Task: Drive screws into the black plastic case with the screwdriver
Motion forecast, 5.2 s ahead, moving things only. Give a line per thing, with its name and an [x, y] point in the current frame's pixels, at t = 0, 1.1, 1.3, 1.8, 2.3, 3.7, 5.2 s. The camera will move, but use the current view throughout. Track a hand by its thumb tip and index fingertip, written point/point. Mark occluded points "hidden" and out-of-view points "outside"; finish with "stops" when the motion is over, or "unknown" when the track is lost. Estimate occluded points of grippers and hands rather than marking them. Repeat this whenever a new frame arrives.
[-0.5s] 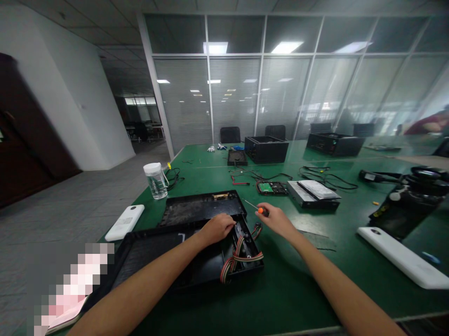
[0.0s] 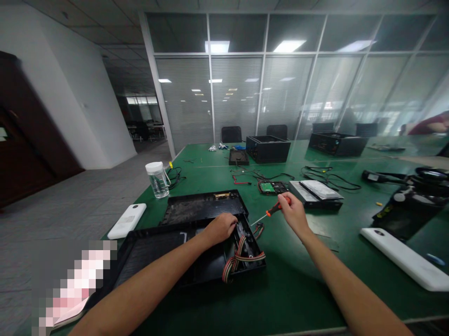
orange-handled screwdriver: [269, 212] [246, 211] [242, 207] [241, 208] [240, 209] [237, 209] [268, 240]
left hand: [235, 226]/[238, 225] [234, 226]/[237, 226] [234, 226]/[237, 226] [234, 226]/[237, 226] [234, 226]/[236, 226] [234, 226]/[236, 227] [219, 240]/[212, 236]
right hand: [277, 198]/[277, 202] [247, 200]/[253, 202] [236, 194]/[245, 198] [237, 194]/[245, 196] [236, 197]/[246, 198] [236, 201]/[239, 201] [256, 242]/[259, 252]

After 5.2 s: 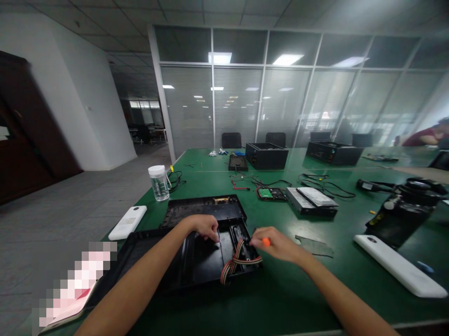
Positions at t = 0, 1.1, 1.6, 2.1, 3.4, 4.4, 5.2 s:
orange-handled screwdriver: [265, 243] hidden [264, 223] [264, 221] [261, 209] [255, 221] [251, 222]
black plastic case with ribbon cable: [187, 258] hidden [192, 214] stops
black plastic cover with small gold board: [203, 211] [200, 231] [191, 265] [194, 259] stops
left hand: [219, 243]/[212, 239] [203, 264]/[203, 262] [192, 305]/[195, 298] [237, 237]/[236, 240] [239, 232]/[239, 236] [237, 235]/[239, 230] [236, 235]/[239, 229]
right hand: [254, 244]/[256, 254] [249, 238]/[245, 234] [268, 220]/[262, 217] [260, 217]/[259, 221] [259, 212]/[260, 213] [264, 209]/[264, 213] [255, 211]/[261, 216]

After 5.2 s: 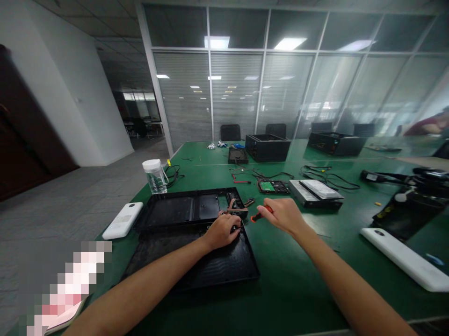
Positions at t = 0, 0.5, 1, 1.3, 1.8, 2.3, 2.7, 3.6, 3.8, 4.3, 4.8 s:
orange-handled screwdriver: [255, 218] [244, 212] [245, 211] [246, 212] [247, 211] [248, 211] [248, 214] [291, 204] [260, 305] [295, 328] [287, 247]
black plastic case with ribbon cable: [191, 210] [191, 210] [191, 210] [191, 210] [191, 210] [191, 210] [191, 210] [191, 210] [189, 211] [191, 212] [187, 243]
black plastic cover with small gold board: [194, 258] [194, 258] [194, 258] [194, 258] [194, 258] [194, 258] [194, 258] [194, 258] [190, 264] [212, 290] [205, 210]
left hand: [238, 231]/[241, 226] [238, 230]/[240, 226] [238, 231]/[241, 225] [238, 231]/[241, 225] [238, 231]/[242, 225] [238, 231]/[242, 226] [238, 231]/[242, 226] [242, 239]/[243, 240] [223, 219]/[220, 218] [201, 231]/[205, 226] [194, 300]/[199, 293]
right hand: [259, 207]/[265, 211] [234, 197]/[244, 198] [243, 197]/[249, 200] [244, 198]/[250, 201] [247, 198]/[253, 198] [246, 197]/[256, 204] [245, 199]/[259, 210] [282, 204]/[281, 212] [259, 288]/[249, 275] [296, 312]/[291, 315] [250, 220]/[242, 222]

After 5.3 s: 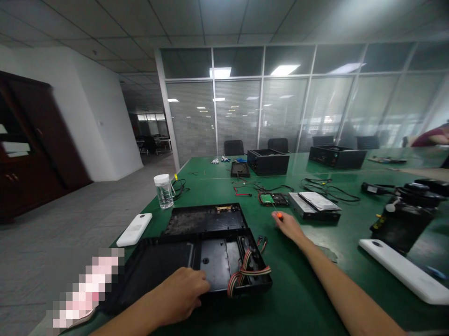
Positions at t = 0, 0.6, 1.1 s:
orange-handled screwdriver: [279, 216] [258, 231] [254, 226]
black plastic case with ribbon cable: [194, 264] [194, 261] [194, 255]
left hand: [198, 307]/[202, 301] [207, 233]/[210, 230] [217, 235]/[219, 232]
right hand: [274, 216]/[271, 219] [263, 233]/[263, 234] [253, 228]/[256, 234]

